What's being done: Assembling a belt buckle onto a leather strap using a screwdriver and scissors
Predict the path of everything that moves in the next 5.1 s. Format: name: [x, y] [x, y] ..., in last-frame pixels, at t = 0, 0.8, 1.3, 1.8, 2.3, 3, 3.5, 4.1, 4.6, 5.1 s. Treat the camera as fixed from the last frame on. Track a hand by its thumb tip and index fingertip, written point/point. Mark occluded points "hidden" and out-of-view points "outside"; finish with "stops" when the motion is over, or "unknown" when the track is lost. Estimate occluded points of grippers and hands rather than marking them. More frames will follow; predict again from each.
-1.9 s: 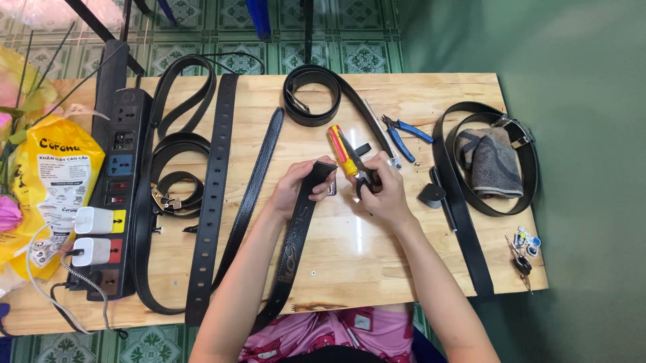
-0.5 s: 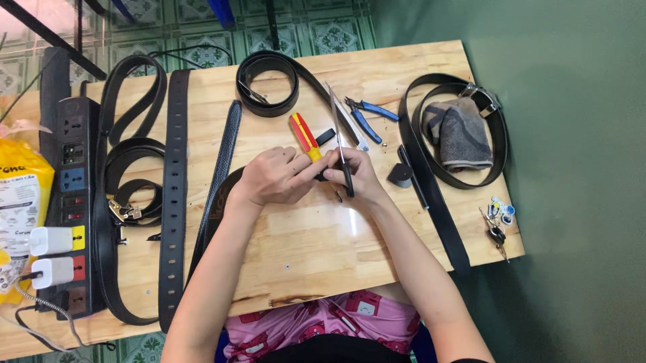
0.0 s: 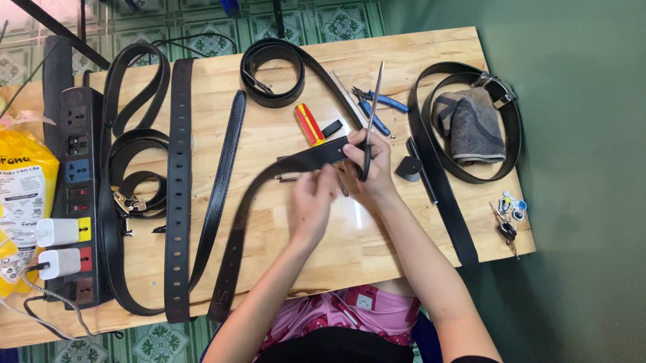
black leather strap with embossed lettering: [243, 210] [215, 179] [199, 180] [198, 180] [224, 180] stops
black-handled scissors: [368, 136] [332, 157] [311, 171] [312, 175] [309, 172] [304, 173] stops
left hand: [328, 169]/[332, 176] [272, 125]/[281, 131] [263, 130]/[267, 130] [274, 132]/[279, 129] [285, 140]/[289, 131] [284, 143]/[286, 134] [284, 144]/[283, 135] [284, 145]/[282, 138] [289, 148]/[283, 136] [286, 151]/[280, 138]
right hand: [345, 145]/[350, 147] [310, 169]/[308, 149] [291, 192]/[295, 180] [296, 202]/[292, 188] [287, 189]/[309, 171] [299, 187]/[311, 173] [298, 190]/[314, 176] [295, 190]/[313, 179] [297, 193]/[314, 180] [302, 192]/[317, 182]

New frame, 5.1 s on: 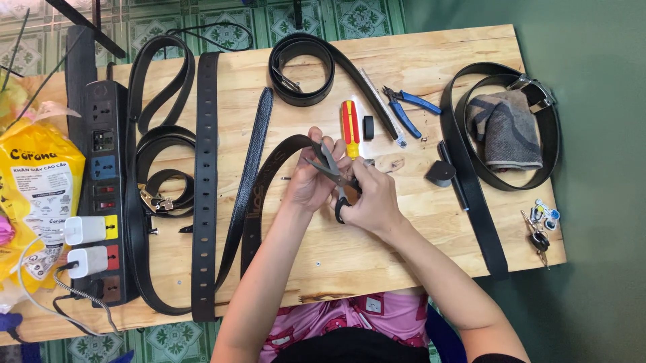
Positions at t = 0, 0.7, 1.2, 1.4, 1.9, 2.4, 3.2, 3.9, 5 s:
right hand: [334, 196]/[352, 187] [341, 195]/[351, 184] [341, 194]/[352, 184] [342, 194]/[351, 184] [346, 195]/[354, 180] [343, 197]/[351, 182] [350, 204]/[358, 185] [348, 201]/[355, 189] [343, 200]/[356, 186]

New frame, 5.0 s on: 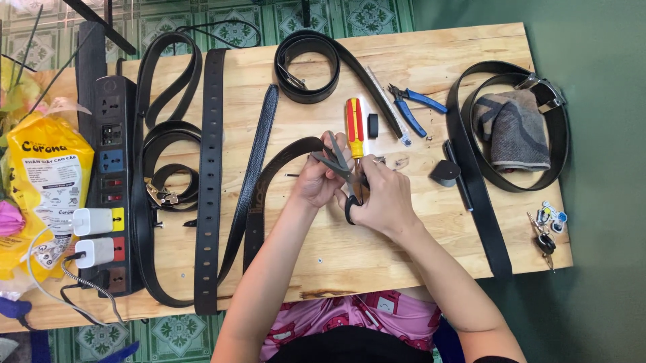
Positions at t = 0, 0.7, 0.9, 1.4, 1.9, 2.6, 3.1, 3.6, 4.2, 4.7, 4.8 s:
black-handled scissors: [348, 175] [347, 175] [348, 175] [350, 173] [349, 171] [354, 169] [355, 170] [377, 154] [387, 154] [401, 153] [398, 154]
left hand: [335, 153]/[327, 146] [332, 153]/[325, 145] [333, 153]/[325, 145] [338, 151]/[332, 144] [338, 149]/[331, 143] [340, 150]/[337, 146] [338, 146]/[335, 146] [333, 145]/[328, 146] [345, 150]/[340, 145] [349, 153]/[341, 152] [348, 151]/[340, 151]
right hand: [345, 197]/[359, 183] [347, 195]/[359, 184] [349, 198]/[356, 182] [335, 193]/[361, 177] [336, 190]/[359, 180] [347, 190]/[363, 179] [345, 187]/[363, 180] [347, 167]/[370, 170] [359, 164]/[360, 155] [368, 172]/[360, 138] [364, 177]/[359, 141]

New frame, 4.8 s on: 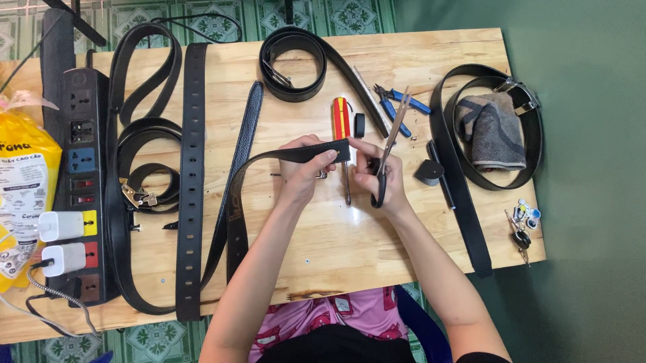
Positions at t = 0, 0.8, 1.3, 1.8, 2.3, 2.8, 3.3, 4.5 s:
black leather strap with embossed lettering: [237, 182] [221, 186] [216, 190] stops
black-handled scissors: [387, 154] [361, 171] [348, 176] stops
left hand: [336, 151]/[328, 151] [320, 141]/[309, 142] [326, 146]/[315, 145] [325, 145]/[313, 145] [325, 145]/[315, 147] [322, 143]/[313, 145] [316, 142]/[308, 145] [321, 143]/[311, 146]
right hand: [353, 177]/[347, 141] [337, 189]/[329, 174] [335, 200]/[328, 191] [330, 201]/[326, 191] [329, 199]/[328, 192] [327, 197]/[334, 195] stops

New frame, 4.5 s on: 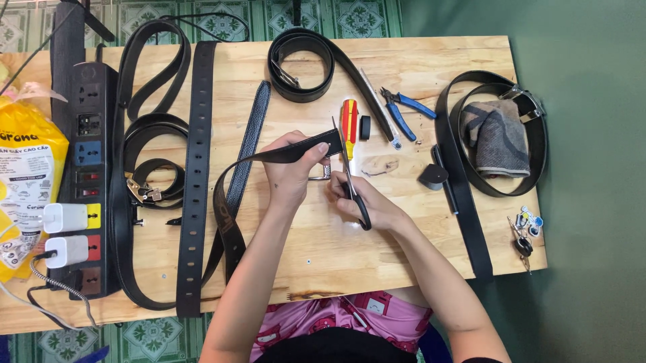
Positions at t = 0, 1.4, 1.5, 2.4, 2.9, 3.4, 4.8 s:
black-handled scissors: [348, 176] [349, 179] [349, 180] [349, 180] [352, 180] [352, 183] [361, 161]
left hand: [327, 144]/[317, 147] [329, 144]/[318, 150] [329, 144]/[318, 150] [330, 148]/[316, 152] [332, 148]/[319, 154] [333, 147]/[319, 153] [318, 134]/[316, 144]
right hand: [332, 201]/[341, 195] [327, 198]/[345, 198] [330, 200]/[345, 197] [340, 209]/[342, 194] [334, 204]/[348, 193] [331, 204]/[350, 196] [333, 180]/[345, 175]

